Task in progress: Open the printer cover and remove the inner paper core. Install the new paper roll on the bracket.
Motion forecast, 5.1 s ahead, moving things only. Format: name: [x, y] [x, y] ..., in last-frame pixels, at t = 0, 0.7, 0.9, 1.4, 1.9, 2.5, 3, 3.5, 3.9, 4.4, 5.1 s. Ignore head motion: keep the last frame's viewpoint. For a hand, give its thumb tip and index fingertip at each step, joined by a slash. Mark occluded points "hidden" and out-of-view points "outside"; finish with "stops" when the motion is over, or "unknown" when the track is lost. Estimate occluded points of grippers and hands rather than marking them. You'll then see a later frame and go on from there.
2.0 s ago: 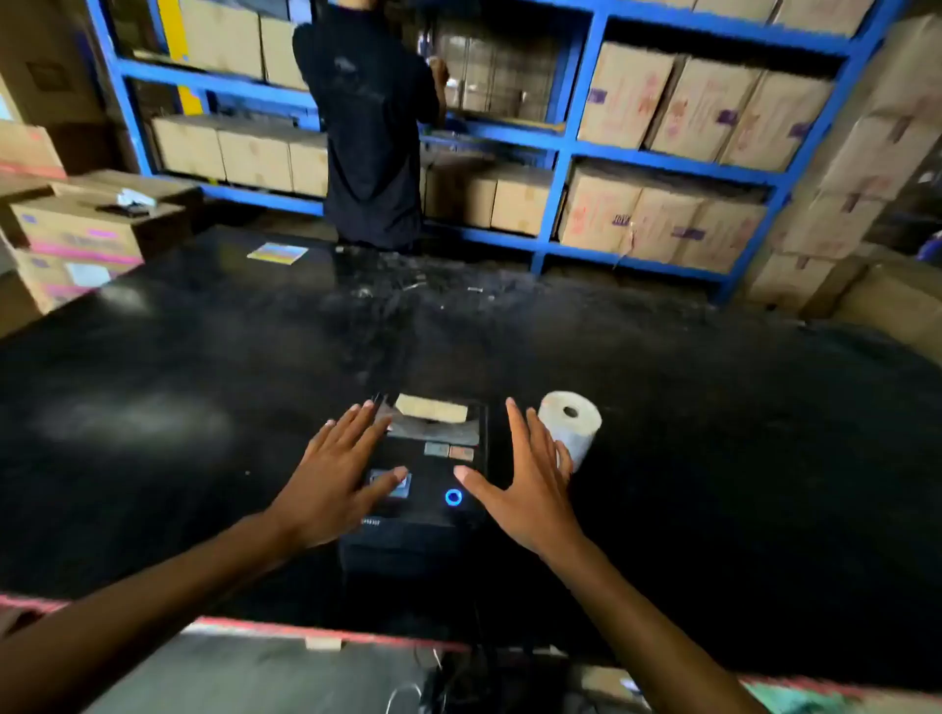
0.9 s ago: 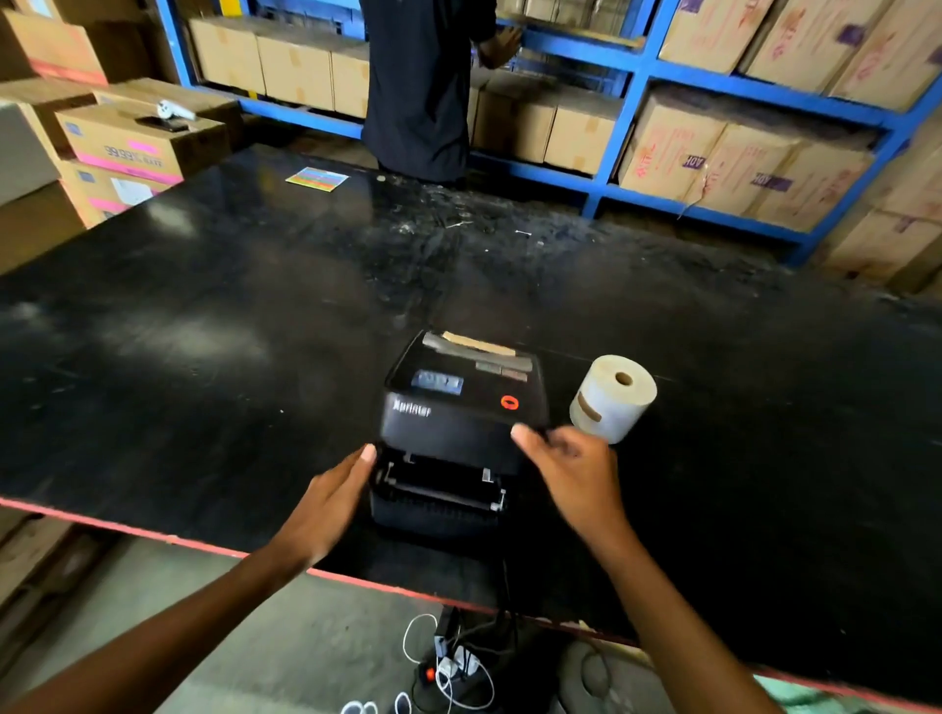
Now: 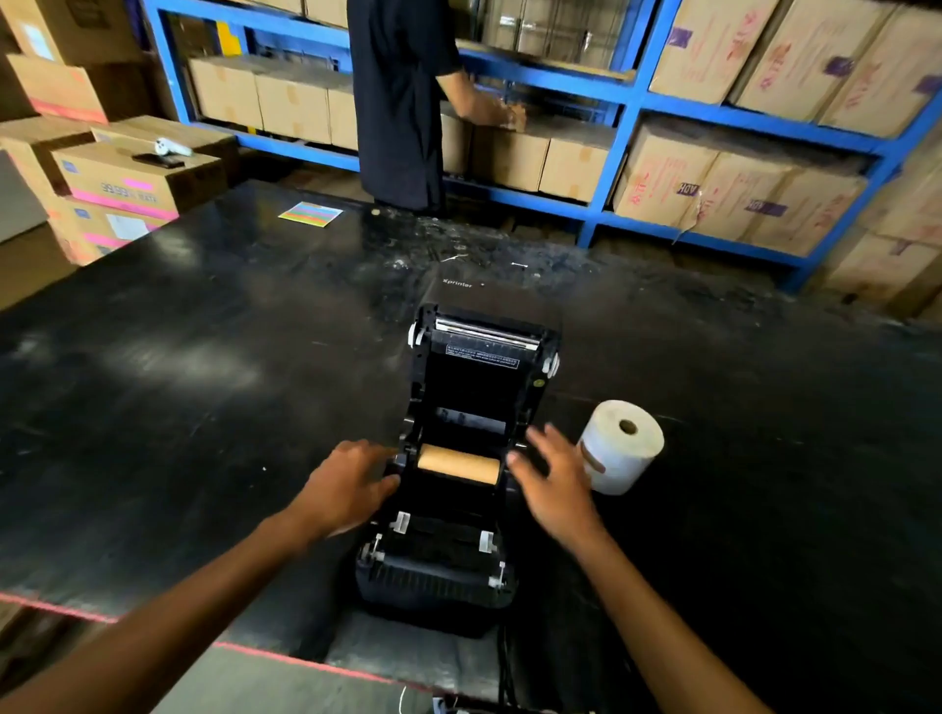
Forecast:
brown cardboard core: [459, 465] [563, 477] [641, 522] [715, 557] [621, 531] [627, 550] stops
white paper roll: [620, 446] [620, 446] [620, 446] [620, 446] [620, 446] [620, 446] [621, 445] [633, 439] [673, 478] [713, 503] [659, 500]
black roll spindle: [505, 470] [582, 480] [643, 525] [716, 560] [676, 544] [641, 585] stops
black spindle end plate: [414, 458] [516, 462] [570, 471] [595, 506] [624, 505] stops
tan tape strip: [592, 459] [592, 459] [592, 459] [592, 459] [592, 459] [592, 459] [597, 461] [631, 423] [681, 470] [747, 520] [769, 564]
left hand: [396, 476]/[395, 455] [517, 477]/[521, 453] [570, 487]/[567, 468] [592, 517]/[595, 494] [590, 540]/[588, 515] [602, 558]/[595, 532] [574, 436]/[568, 454] [611, 416]/[614, 442] [675, 454]/[679, 467] [743, 498]/[714, 478] [665, 468]/[665, 478]
right hand: [510, 455]/[525, 431] [596, 484]/[604, 469] [685, 532]/[691, 520] [756, 556]/[756, 546] [712, 535]/[711, 553] [664, 572]/[702, 599] [629, 464]/[637, 425] [672, 419]/[666, 431] [733, 475]/[726, 460] [766, 504]/[755, 492] [770, 542]/[768, 545]

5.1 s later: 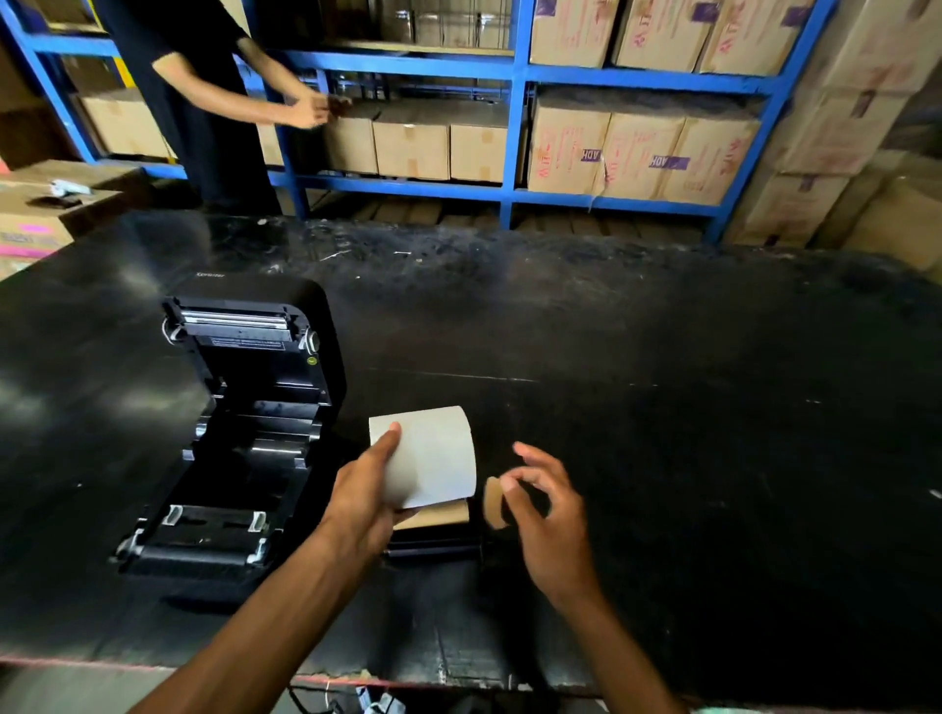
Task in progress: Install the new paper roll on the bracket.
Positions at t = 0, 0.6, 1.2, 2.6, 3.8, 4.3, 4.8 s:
white paper roll: [424, 458] [404, 491] [376, 467] [411, 403] [491, 414] [475, 422] [433, 432]
black roll spindle: [437, 545] [437, 545] [475, 522] [464, 394] [436, 398] [419, 408] [378, 421]
black spindle end plate: [410, 468] [410, 468] [410, 468] [410, 468] [419, 472] [407, 421] [372, 414]
tan tape strip: [495, 502] [533, 556] stops
left hand: [401, 425]/[412, 435] [382, 458]/[388, 470] [345, 439]/[356, 445] [376, 374]/[396, 375] [412, 483]/[413, 462] [406, 415]/[405, 401] [367, 436]/[371, 402]
right hand: [505, 481]/[500, 484] [530, 535]/[541, 522] [503, 497]/[510, 483] [473, 383]/[483, 348] [517, 374]/[505, 382] [499, 381]/[488, 390] [454, 392]/[449, 404]

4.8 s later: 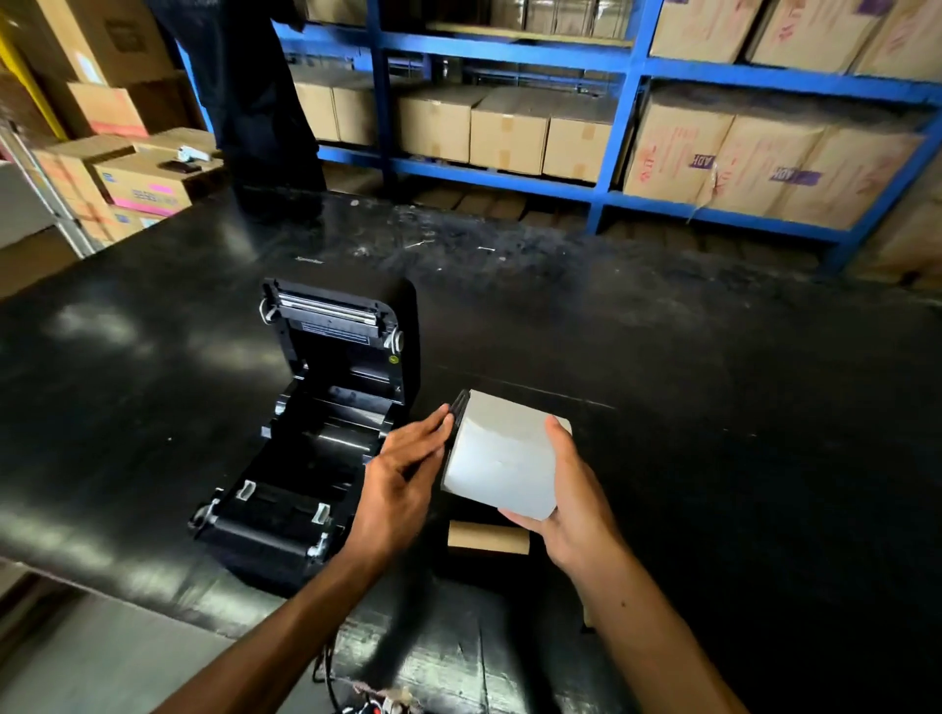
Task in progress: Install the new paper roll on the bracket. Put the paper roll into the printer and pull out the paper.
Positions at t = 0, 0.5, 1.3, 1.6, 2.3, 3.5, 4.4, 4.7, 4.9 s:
white paper roll: [505, 453] [410, 430] [291, 427] [290, 417] [306, 433] [308, 439] stops
black roll spindle: [453, 437] [357, 414] hidden hidden hidden hidden hidden hidden hidden
black spindle end plate: [453, 434] [360, 415] hidden hidden hidden hidden hidden hidden hidden
left hand: [440, 451]/[450, 416] [347, 419]/[360, 398] [261, 416]/[277, 425] [264, 412]/[275, 412] [274, 427]/[286, 421] [265, 459]/[260, 457] [263, 470]/[251, 462] [263, 472]/[250, 455] [264, 473]/[248, 453]
right hand: [539, 420]/[530, 432] [446, 397]/[439, 399] [298, 406]/[347, 377] [298, 409]/[348, 375] [314, 434]/[359, 404] [328, 479]/[326, 495] [327, 497]/[327, 503] [322, 495]/[321, 498] [306, 488]/[310, 503]

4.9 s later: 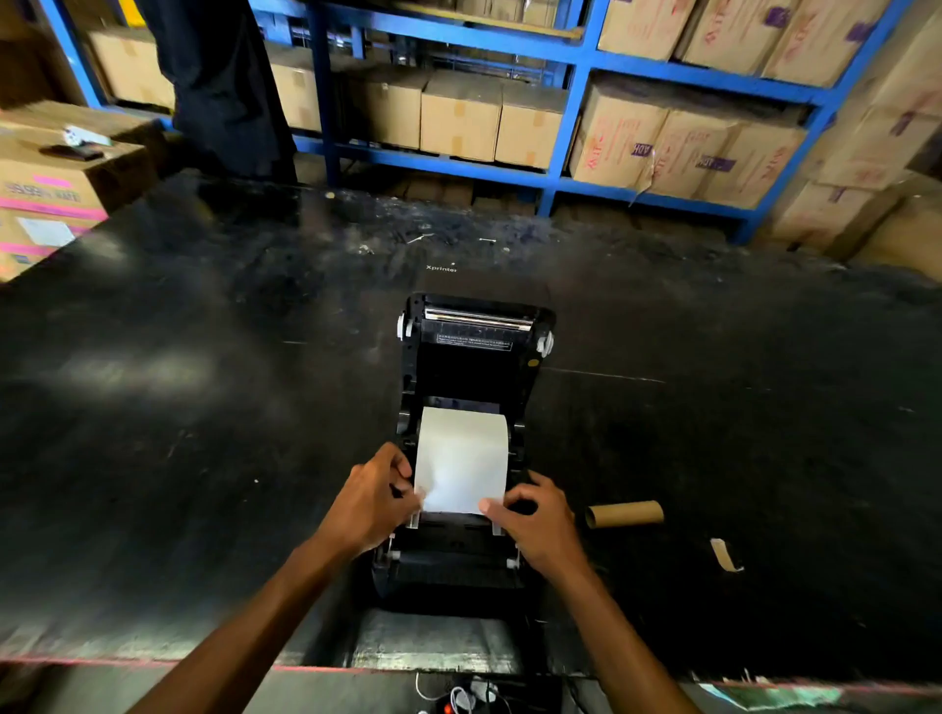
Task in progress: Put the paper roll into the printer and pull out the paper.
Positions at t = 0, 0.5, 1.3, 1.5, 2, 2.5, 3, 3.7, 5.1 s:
right hand: [479, 502]/[497, 516] [479, 505]/[498, 520] [483, 502]/[498, 518] [483, 503]/[498, 517] [490, 505]/[501, 520] [490, 501]/[495, 511] [490, 505]/[491, 512] [491, 503]/[491, 512] [495, 513]/[496, 508]

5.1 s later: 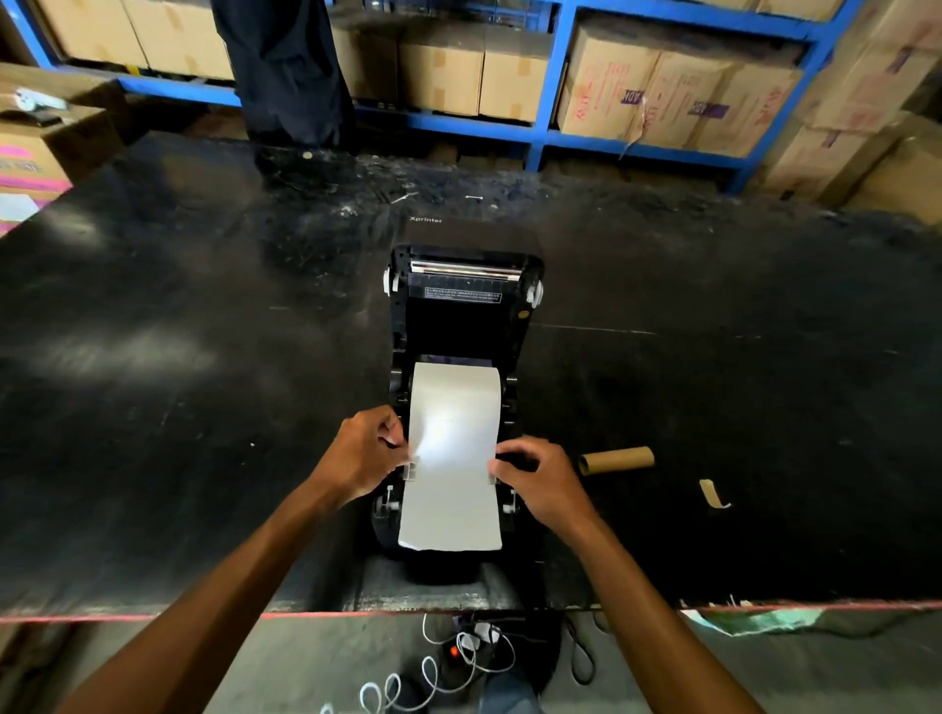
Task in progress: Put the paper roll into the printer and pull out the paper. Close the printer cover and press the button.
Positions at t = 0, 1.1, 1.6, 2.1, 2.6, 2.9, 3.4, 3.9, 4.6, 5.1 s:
black printer cover: [462, 290] [462, 290] [462, 290] [462, 290] [460, 289] [456, 293] [454, 425] stops
left hand: [404, 450]/[397, 447] [405, 574]/[412, 565] [388, 610]/[402, 605] [380, 559]/[373, 537] [368, 472]/[387, 513] [351, 449]/[378, 513] [351, 434]/[361, 476] [385, 474]/[344, 450] [377, 474]/[386, 512] [378, 474]/[383, 515]
right hand: [491, 463]/[491, 458] [489, 560]/[481, 552] [492, 599]/[479, 586] [486, 599]/[488, 591] [485, 259]/[495, 223] [503, 287]/[504, 291] [478, 517]/[522, 407] [510, 483]/[513, 445] stops

